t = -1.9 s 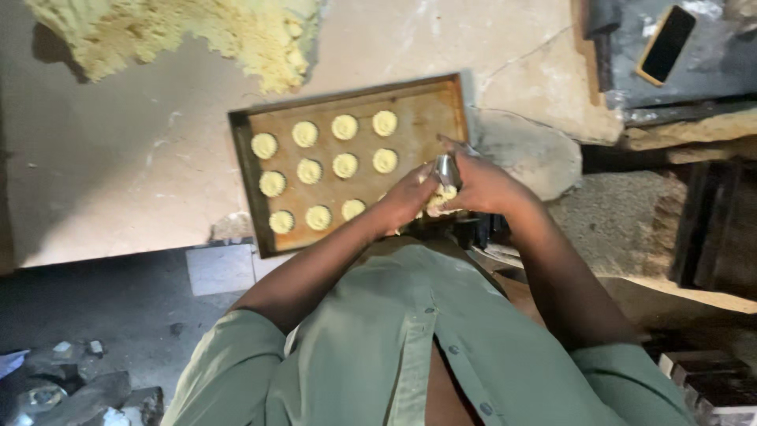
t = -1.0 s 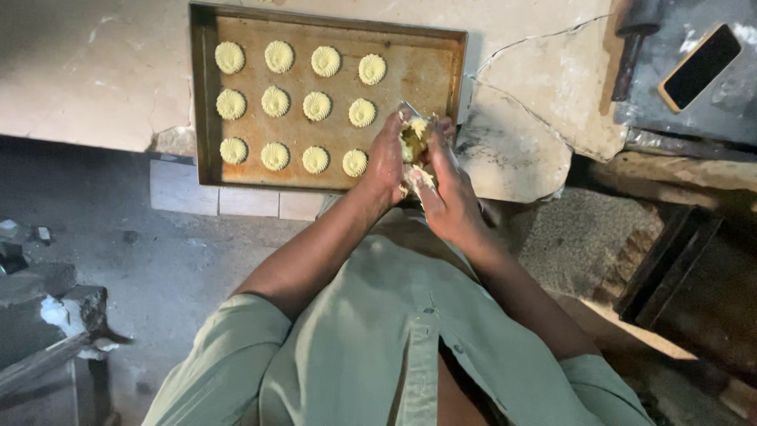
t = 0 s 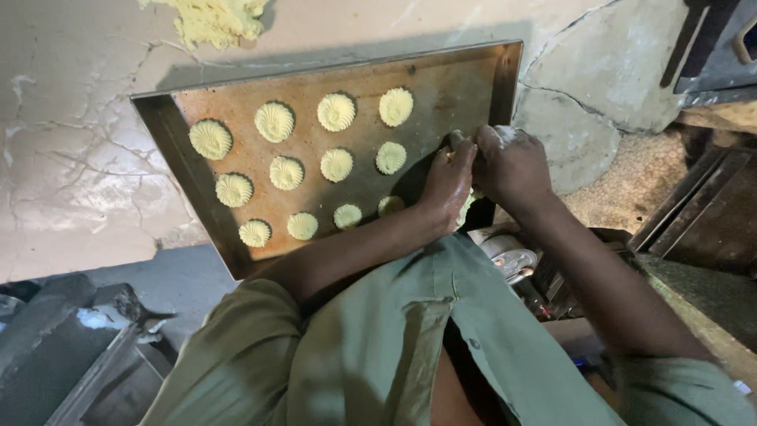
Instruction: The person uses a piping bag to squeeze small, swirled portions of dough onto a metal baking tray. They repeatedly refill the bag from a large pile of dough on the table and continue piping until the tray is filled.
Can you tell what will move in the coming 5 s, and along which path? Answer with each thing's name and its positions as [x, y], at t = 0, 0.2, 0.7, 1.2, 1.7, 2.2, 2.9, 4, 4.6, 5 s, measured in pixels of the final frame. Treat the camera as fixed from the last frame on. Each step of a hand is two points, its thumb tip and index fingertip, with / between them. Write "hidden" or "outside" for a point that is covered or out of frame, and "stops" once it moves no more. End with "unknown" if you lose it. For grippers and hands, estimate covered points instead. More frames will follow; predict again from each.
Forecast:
metal piping nozzle: [459, 140] [466, 126] [472, 97] [522, 159] [450, 187] [347, 195] [273, 226] [290, 153] [252, 196] [186, 257]
small scrap of yellow dough: [465, 207] [477, 198] [498, 179] [505, 210] [454, 227] [355, 236] [265, 260] [304, 201] [284, 228] [217, 291]
left hand: [471, 141]/[476, 149] [475, 122]/[481, 142] [475, 100]/[507, 106] [521, 163]/[545, 176] [456, 195]/[475, 192] [356, 214]/[382, 198] [251, 226]/[291, 249] [272, 162]/[317, 157] [251, 214]/[274, 199] [180, 274]/[213, 246]
right hand: [471, 161]/[482, 147] [490, 167]/[499, 143] [487, 108]/[490, 88] [521, 193]/[514, 101] [496, 196]/[494, 181] [407, 170]/[376, 166] [322, 227]/[319, 173] outside outside outside

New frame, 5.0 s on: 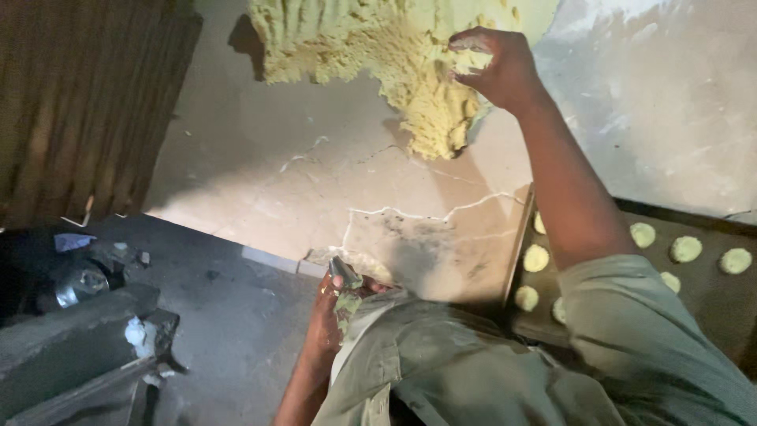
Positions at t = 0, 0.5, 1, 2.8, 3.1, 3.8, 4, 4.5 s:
metal piping nozzle: [343, 271] [231, 282] [266, 262] [249, 274] [262, 269] [277, 233] [290, 217] [333, 168]
large lump of yellow dough: [471, 59] [350, 49] [264, 58] hidden [263, 109] [384, 203] [411, 186] [333, 223]
small scrap of yellow dough: [347, 305] [245, 311] [276, 287] [266, 303] [277, 295] [278, 268] [286, 255] hidden
left hand: [338, 278]/[358, 274] [230, 289]/[250, 285] [262, 267]/[284, 264] [247, 283]/[267, 271] [260, 273]/[281, 267] [276, 239]/[293, 241] [288, 226]/[301, 224] [329, 178]/[353, 166]
right hand: [449, 76]/[453, 45] [331, 59]/[335, 27] [259, 76]/[246, 53] unknown

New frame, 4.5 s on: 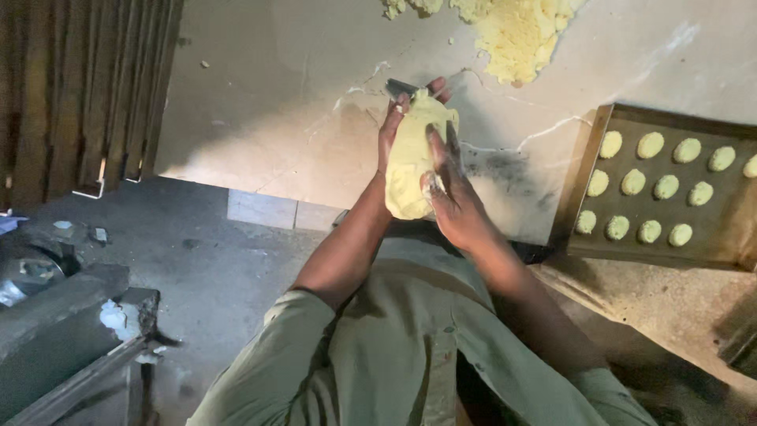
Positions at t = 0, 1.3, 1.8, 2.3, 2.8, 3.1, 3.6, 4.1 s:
metal baking tray: [672, 187] [672, 187] [613, 177] [499, 184] stops
metal piping nozzle: [400, 90] hidden [600, 233] [588, 200] [580, 214] [577, 212] [557, 250] [566, 253]
large lump of yellow dough: [416, 154] [624, 279] [590, 296] [559, 251] [579, 273] [588, 280] [567, 312] [554, 308]
left hand: [400, 102]/[419, 87] [655, 240]/[670, 247] [592, 255]/[605, 256] [572, 201]/[589, 211] [588, 215]/[608, 228] [582, 215]/[607, 228] [559, 256]/[578, 264] [558, 265]/[589, 275]
right hand: [426, 173]/[433, 131] [681, 265]/[689, 239] [721, 193]/[741, 185] [616, 223]/[627, 202] [604, 229]/[598, 220] [590, 220]/[584, 216] [574, 248]/[566, 249] [612, 265]/[591, 241]

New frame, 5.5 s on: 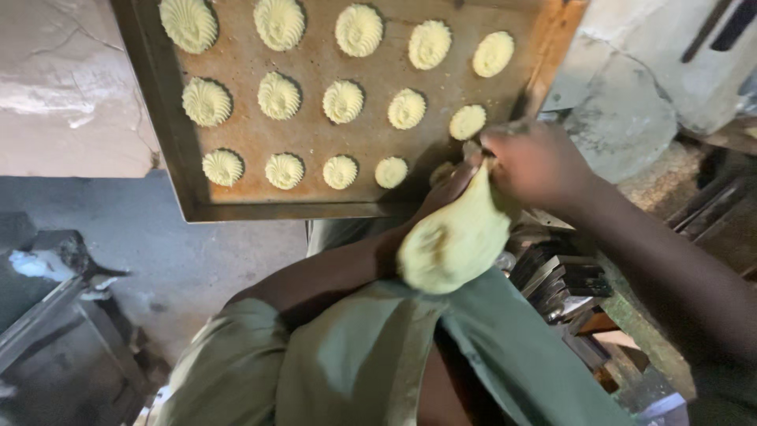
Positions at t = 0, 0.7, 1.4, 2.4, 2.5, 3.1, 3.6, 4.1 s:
metal baking tray: [343, 97] [343, 97] [343, 97] [343, 97] [343, 97] [346, 55] [383, 168] [356, 306]
metal piping nozzle: [473, 151] [540, 234] [478, 226] [424, 220] [434, 237] [392, 248] [419, 295] [450, 316]
large lump of yellow dough: [455, 234] [468, 288] [419, 284] [325, 274] [333, 284] [298, 299] [354, 325] [415, 339]
left hand: [472, 160]/[508, 178] [521, 230]/[547, 265] [460, 222]/[492, 255] [390, 216]/[426, 264] [404, 233]/[439, 284] [361, 247]/[395, 291] [396, 305]/[397, 316] [441, 320]/[431, 325]
right hand: [492, 159]/[495, 147] [546, 251]/[593, 200] [521, 169]/[565, 139] [453, 207]/[466, 171] [439, 237]/[466, 183] [517, 125]/[540, 118] [389, 283]/[403, 276] [362, 341]/[364, 336]

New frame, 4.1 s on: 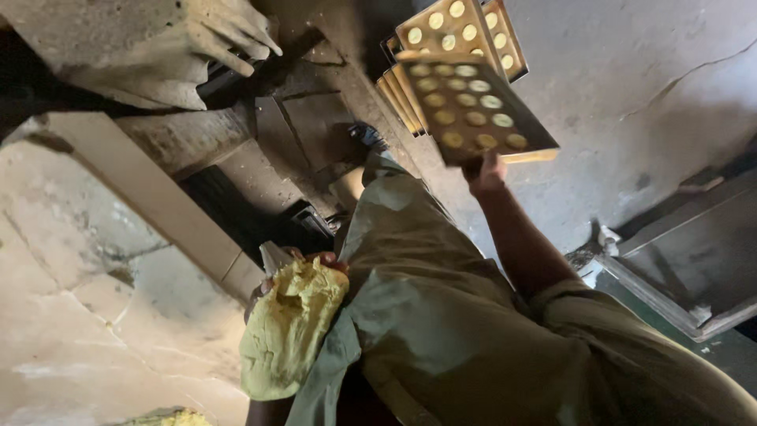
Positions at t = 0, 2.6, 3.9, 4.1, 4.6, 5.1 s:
metal piping nozzle: [274, 257] outside [208, 378] [205, 375] [233, 352] [258, 347]
large lump of yellow dough: [292, 325] outside [214, 367] [205, 367] [239, 342] [261, 334]
left hand: [273, 289]/[296, 271] outside [194, 387]/[182, 373] [191, 379]/[179, 366] [218, 346]/[207, 333] [233, 351]/[239, 342]

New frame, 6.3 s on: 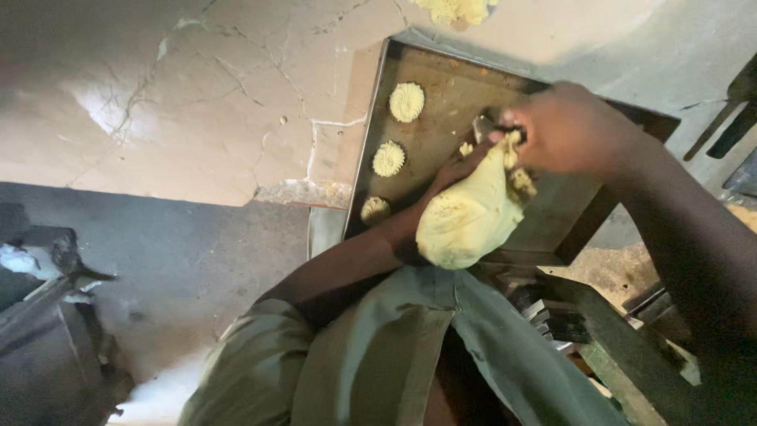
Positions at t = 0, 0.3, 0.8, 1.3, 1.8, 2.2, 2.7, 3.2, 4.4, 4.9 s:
metal piping nozzle: [484, 127] [477, 122] [452, 173] [433, 197] [465, 196] [493, 196] [510, 136] [496, 171] [485, 216] [529, 208]
large lump of yellow dough: [471, 213] [484, 213] [461, 249] [445, 266] [443, 278] [471, 267] [510, 221] [493, 248] [480, 286] [509, 271]
left hand: [481, 142]/[506, 151] [477, 134]/[505, 162] [463, 187]/[489, 193] [449, 215]/[472, 219] [451, 226]/[470, 221] [493, 203]/[515, 222] [526, 144]/[543, 163] [497, 186]/[518, 202] [486, 225]/[513, 230] [534, 213]/[552, 236]
right hand: [507, 158]/[509, 134] [474, 134]/[489, 120] [466, 175]/[462, 159] [463, 209]/[449, 194] [473, 265]/[462, 219] [520, 228]/[520, 184] [530, 148]/[535, 136] [515, 198]/[505, 178] [516, 270]/[508, 223] [543, 229]/[541, 200]

